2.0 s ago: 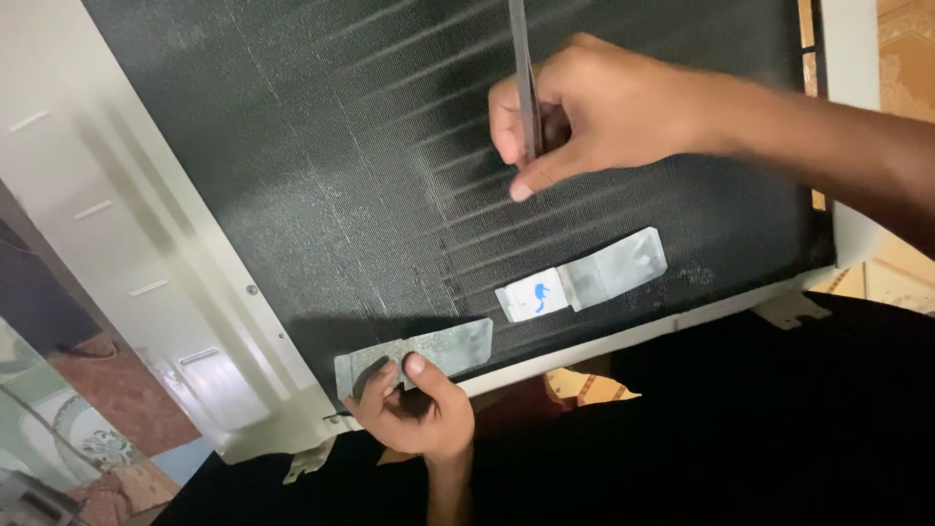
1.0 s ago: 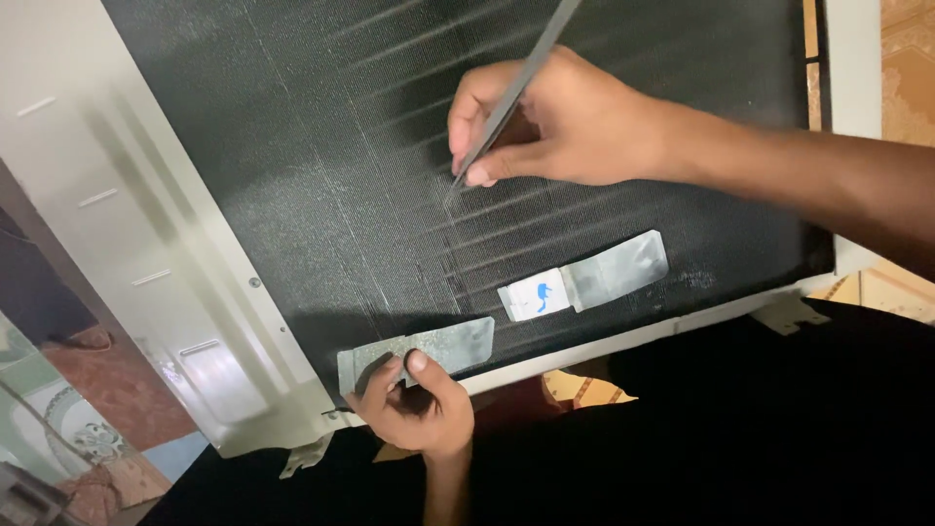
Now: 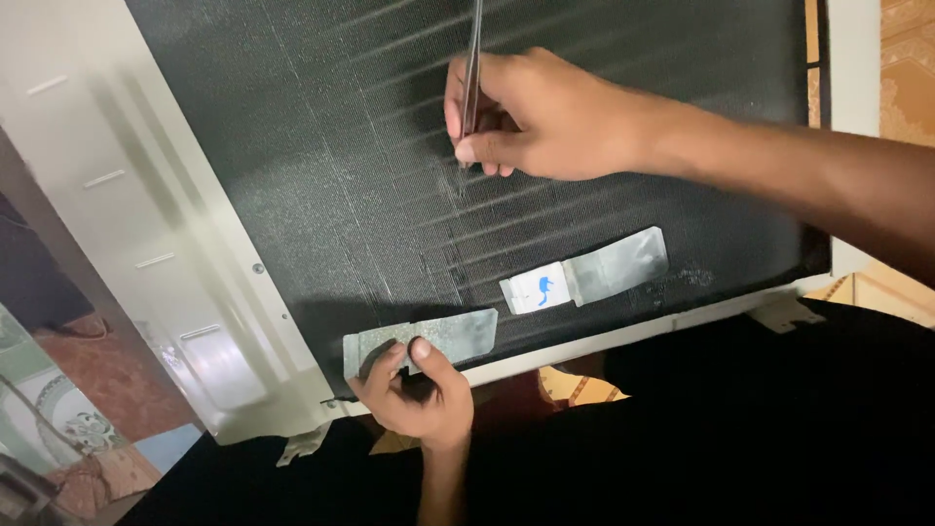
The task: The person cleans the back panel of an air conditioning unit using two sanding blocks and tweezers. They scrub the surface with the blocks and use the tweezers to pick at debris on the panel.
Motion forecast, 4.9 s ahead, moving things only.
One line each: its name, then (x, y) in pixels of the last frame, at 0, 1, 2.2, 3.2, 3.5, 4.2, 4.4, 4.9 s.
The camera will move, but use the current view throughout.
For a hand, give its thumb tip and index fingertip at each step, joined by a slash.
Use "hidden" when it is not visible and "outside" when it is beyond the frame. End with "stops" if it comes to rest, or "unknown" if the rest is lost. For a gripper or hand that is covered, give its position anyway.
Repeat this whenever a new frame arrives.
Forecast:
long metal tweezers: (472, 80) (456, 78) (422, 86) (598, 215) stops
plain gray metal scraper plate: (421, 342) (419, 341) (423, 331) (393, 342) (361, 341) (373, 371) (379, 373) (371, 379)
gray scraper plate with white and blue label: (584, 273) (584, 273) (584, 273) (560, 284) (545, 311) (569, 368) (546, 342) (538, 348)
left hand: (413, 342)/(394, 351) (414, 340)/(396, 348) (418, 330)/(398, 338) (413, 351)/(352, 336) (377, 339)/(363, 305) (378, 368)/(361, 348) (378, 366)/(363, 364) (383, 369)/(355, 383)
right hand: (470, 155)/(465, 132) (459, 148)/(454, 123) (442, 121)/(420, 103) (585, 274)/(561, 254) (567, 302)/(564, 290) (527, 325)/(526, 314) (519, 305)/(513, 289) (522, 310)/(516, 292)

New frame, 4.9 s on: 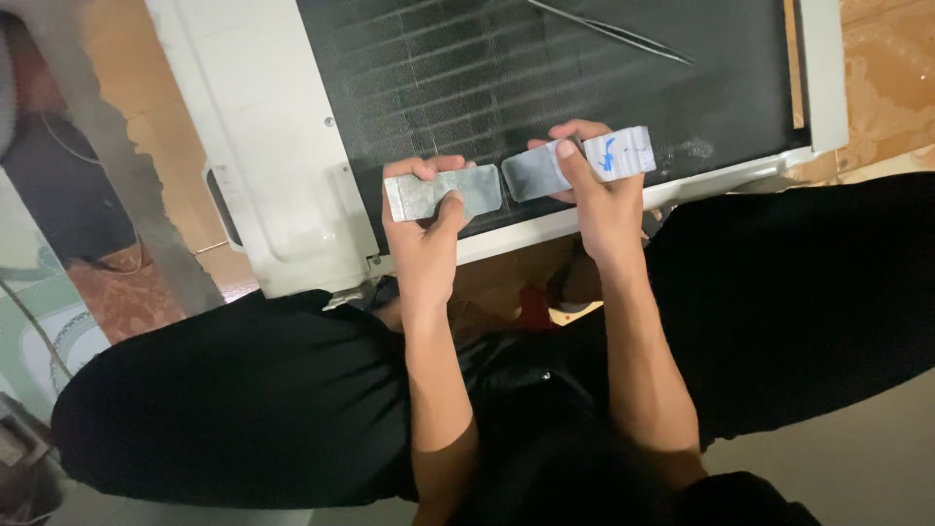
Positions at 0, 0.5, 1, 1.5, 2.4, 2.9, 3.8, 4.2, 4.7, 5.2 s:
plain gray metal scraper plate: (443, 193) (449, 188) (452, 188) (451, 188) (457, 187) (458, 185) (459, 193) (459, 194) (467, 197) (469, 204)
gray scraper plate with white and blue label: (577, 164) (578, 161) (583, 158) (602, 147) (589, 157) (588, 156) (582, 156) (581, 160) stops
left hand: (449, 195)/(434, 184) (456, 187)/(442, 180) (459, 189)/(439, 175) (456, 190)/(441, 175) (463, 183)/(448, 173) (464, 185)/(447, 173) (482, 185)/(482, 165) (480, 183)/(487, 159) (484, 192)/(494, 168) (488, 199)/(498, 175)
right hand: (564, 141)/(557, 136) (566, 139)/(556, 137) (561, 140)/(555, 134) (564, 156)/(622, 140) (566, 153)/(576, 145) (563, 152)/(570, 147) (546, 168)/(546, 150) (546, 169)/(541, 152) (546, 176)/(538, 159) (546, 178)/(538, 161)

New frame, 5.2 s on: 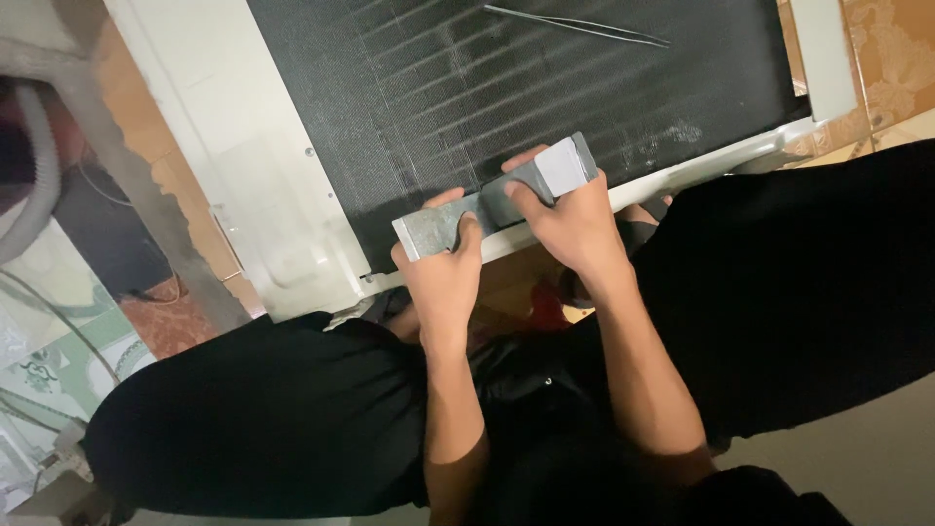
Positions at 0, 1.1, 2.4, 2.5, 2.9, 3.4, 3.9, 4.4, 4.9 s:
plain gray metal scraper plate: (441, 226) (414, 225) (428, 216) (428, 216) (427, 216) (423, 213) (419, 214) (411, 206) (414, 203)
gray scraper plate with white and blue label: (536, 181) (591, 174) (565, 176) (563, 176) (561, 175) (556, 178) (570, 169) (553, 170) (545, 173)
left hand: (460, 220)/(467, 195) (442, 216)/(426, 195) (447, 208)/(442, 189) (447, 208)/(442, 189) (447, 208)/(442, 189) (445, 202)/(439, 184) (437, 203)/(427, 184) (435, 198)/(393, 185) (438, 192)/(389, 182)
right hand: (516, 192)/(506, 176) (556, 161)/(551, 152) (533, 173)/(528, 160) (532, 174)/(527, 160) (530, 175)/(525, 160) (527, 178)/(519, 164) (538, 169)/(536, 148) (527, 170)/(524, 156) (523, 174)/(518, 157)

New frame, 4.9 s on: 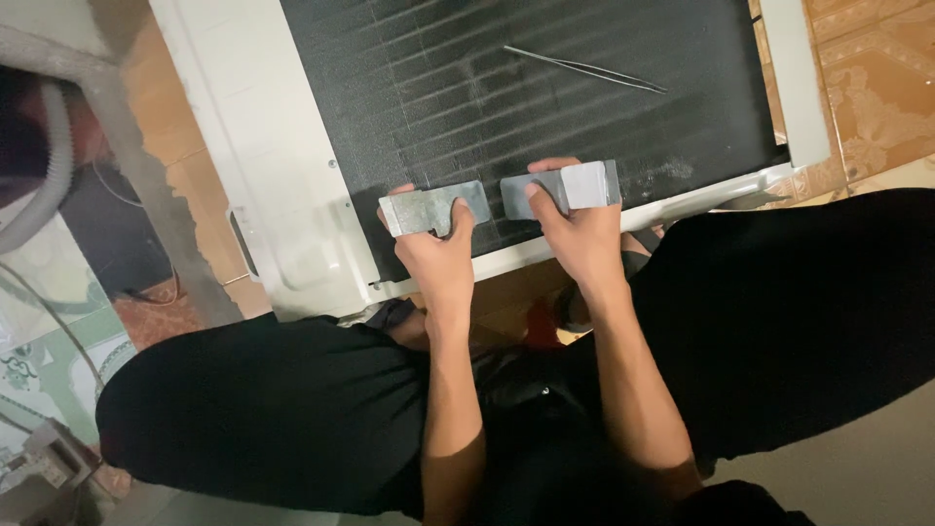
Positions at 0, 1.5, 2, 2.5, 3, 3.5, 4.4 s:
plain gray metal scraper plate: (434, 209) (439, 207) (442, 205) (354, 235) (359, 241) (379, 234) (380, 233)
gray scraper plate with white and blue label: (560, 190) (559, 188) (558, 191) (558, 194) (503, 210) (484, 210) (487, 211)
left hand: (457, 201)/(412, 188) (455, 198)/(442, 182) (460, 193)/(440, 176) (376, 221)/(356, 206) (381, 235)/(362, 218) (400, 233)/(384, 214) (403, 231)/(381, 211)
right hand: (539, 189)/(535, 174) (538, 193)/(531, 178) (536, 197)/(529, 182) (533, 194)/(526, 174) (483, 213)/(476, 194) (464, 214)/(455, 195) (465, 217)/(458, 198)

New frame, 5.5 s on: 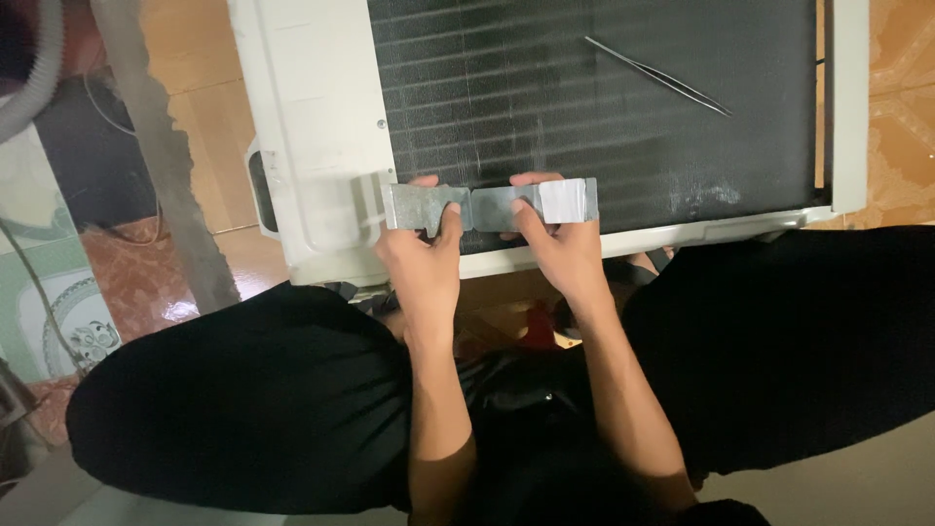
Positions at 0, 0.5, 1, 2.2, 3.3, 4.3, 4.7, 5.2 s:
plain gray metal scraper plate: (428, 207) (431, 208) (427, 207) (504, 179) (515, 183) (480, 181) (484, 187) (482, 192)
gray scraper plate with white and blue label: (535, 203) (534, 204) (530, 204) (536, 194) (551, 199) (607, 178) (592, 187) (585, 187)
left hand: (448, 209)/(434, 184) (453, 212)/(436, 185) (449, 205)/(432, 182) (491, 196)/(473, 170) (524, 199)/(503, 150) (496, 199)/(495, 163) (499, 200)/(499, 168) (505, 201)/(501, 170)
right hand: (517, 205)/(510, 187) (514, 205)/(505, 184) (512, 206)/(504, 186) (500, 212)/(506, 181) (528, 204)/(528, 168) (575, 175)/(573, 168) (555, 187)/(556, 175) (542, 191)/(551, 175)

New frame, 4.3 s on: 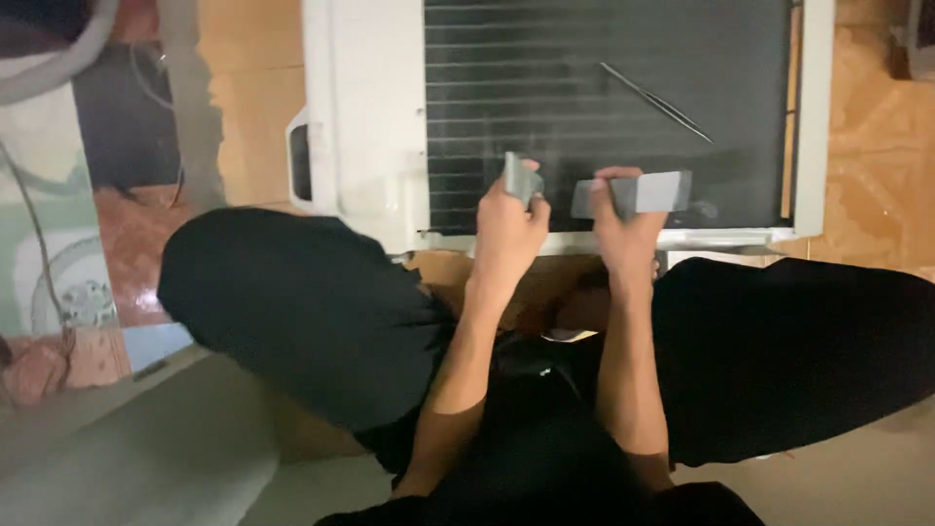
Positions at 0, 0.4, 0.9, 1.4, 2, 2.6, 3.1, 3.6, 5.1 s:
plain gray metal scraper plate: (522, 180) (525, 185) (524, 188) (521, 189) (516, 191) (513, 191) (519, 191) (519, 192) (614, 205)
gray scraper plate with white and blue label: (631, 194) (617, 199) (611, 199) (604, 195) (603, 195) (603, 195) (602, 194) (599, 194) (776, 233)
left hand: (534, 197)/(537, 166) (537, 197)/(540, 171) (544, 198)/(543, 171) (543, 196)/(539, 170) (539, 199)/(535, 174) (535, 202)/(537, 175) (533, 200)/(536, 175) (539, 200)/(538, 176) (644, 209)/(638, 184)
right hand: (602, 189)/(602, 182) (585, 196)/(588, 185) (572, 198)/(583, 185) (569, 198)/(581, 183) (570, 195)/(580, 183) (574, 194)/(579, 184) (574, 194)/(577, 182) (571, 194)/(575, 183) (733, 222)/(759, 224)

